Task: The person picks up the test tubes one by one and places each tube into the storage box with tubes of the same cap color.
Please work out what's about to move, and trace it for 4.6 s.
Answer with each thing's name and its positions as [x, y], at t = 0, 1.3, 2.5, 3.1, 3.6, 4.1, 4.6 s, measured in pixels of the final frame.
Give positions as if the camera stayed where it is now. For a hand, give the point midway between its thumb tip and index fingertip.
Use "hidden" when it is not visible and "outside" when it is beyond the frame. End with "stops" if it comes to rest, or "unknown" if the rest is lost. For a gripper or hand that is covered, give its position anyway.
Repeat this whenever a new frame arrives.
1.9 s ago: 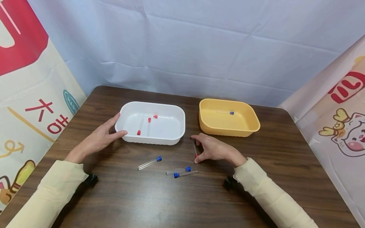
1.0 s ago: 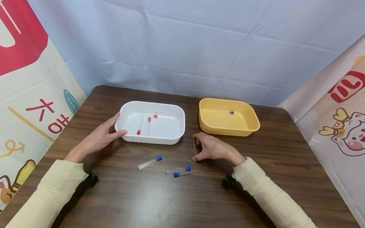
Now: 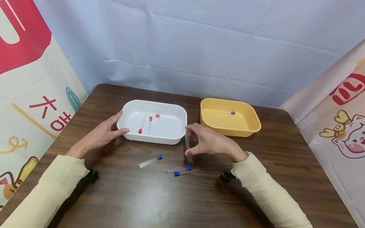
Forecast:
red-capped test tube: [187, 141] [164, 119] [160, 125] stops
right hand: [190, 143] [166, 118] [162, 121] [167, 114] [182, 112] [202, 112] [223, 113]

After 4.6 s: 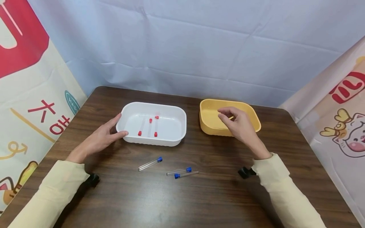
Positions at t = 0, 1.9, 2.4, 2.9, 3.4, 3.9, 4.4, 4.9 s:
yellow storage box: [230, 118] [230, 118] [230, 118] [229, 118] [229, 119] [227, 123] [227, 127] [227, 131]
right hand: [222, 113] [263, 120] [259, 120] [255, 120] [255, 120] [257, 124] [257, 129] [258, 133]

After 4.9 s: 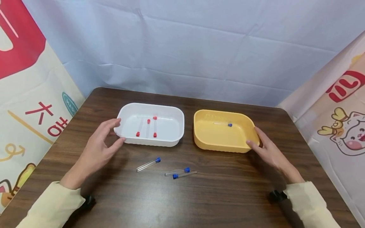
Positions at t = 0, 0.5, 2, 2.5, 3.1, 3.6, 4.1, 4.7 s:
blue-capped test tube: [148, 165] [148, 165] [150, 164] [152, 167] [153, 168] [152, 169] stops
left hand: [127, 130] [143, 153] [156, 163] [159, 165] [161, 166] [161, 167] [158, 172] [159, 173]

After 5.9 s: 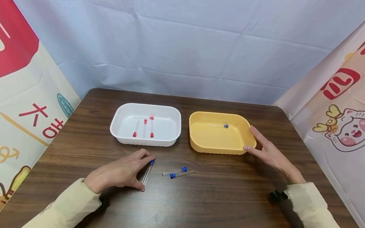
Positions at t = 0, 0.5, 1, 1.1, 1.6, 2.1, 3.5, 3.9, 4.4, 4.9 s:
blue-capped test tube: [148, 172] [159, 170] [177, 157] [180, 154] [193, 141] [204, 134] [223, 130] [224, 130] [225, 129] [219, 137]
left hand: [155, 174] [165, 170] [184, 157] [187, 154] [200, 142] [210, 135] [228, 131] [229, 131] [230, 130] [228, 126]

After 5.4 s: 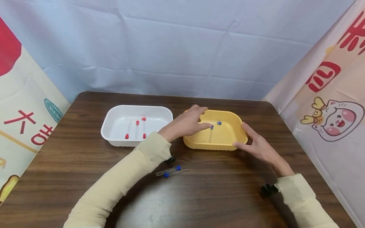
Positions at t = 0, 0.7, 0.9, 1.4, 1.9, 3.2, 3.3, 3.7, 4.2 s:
blue-capped test tube: [168, 171] [168, 171] [168, 171] [168, 171] [169, 171] [166, 167] [166, 166] [162, 165] [158, 166]
left hand: [214, 117] [197, 130] [191, 138] [178, 156] [173, 164] [171, 168] [170, 167] [169, 162] [165, 162]

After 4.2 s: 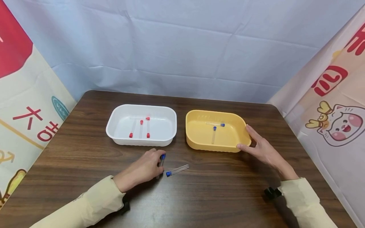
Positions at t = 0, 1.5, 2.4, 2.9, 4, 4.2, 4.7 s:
blue-capped test tube: [161, 165] [161, 168] [170, 162] [190, 143] [208, 124] stops
left hand: [168, 162] [167, 168] [178, 162] [197, 144] [214, 126] stops

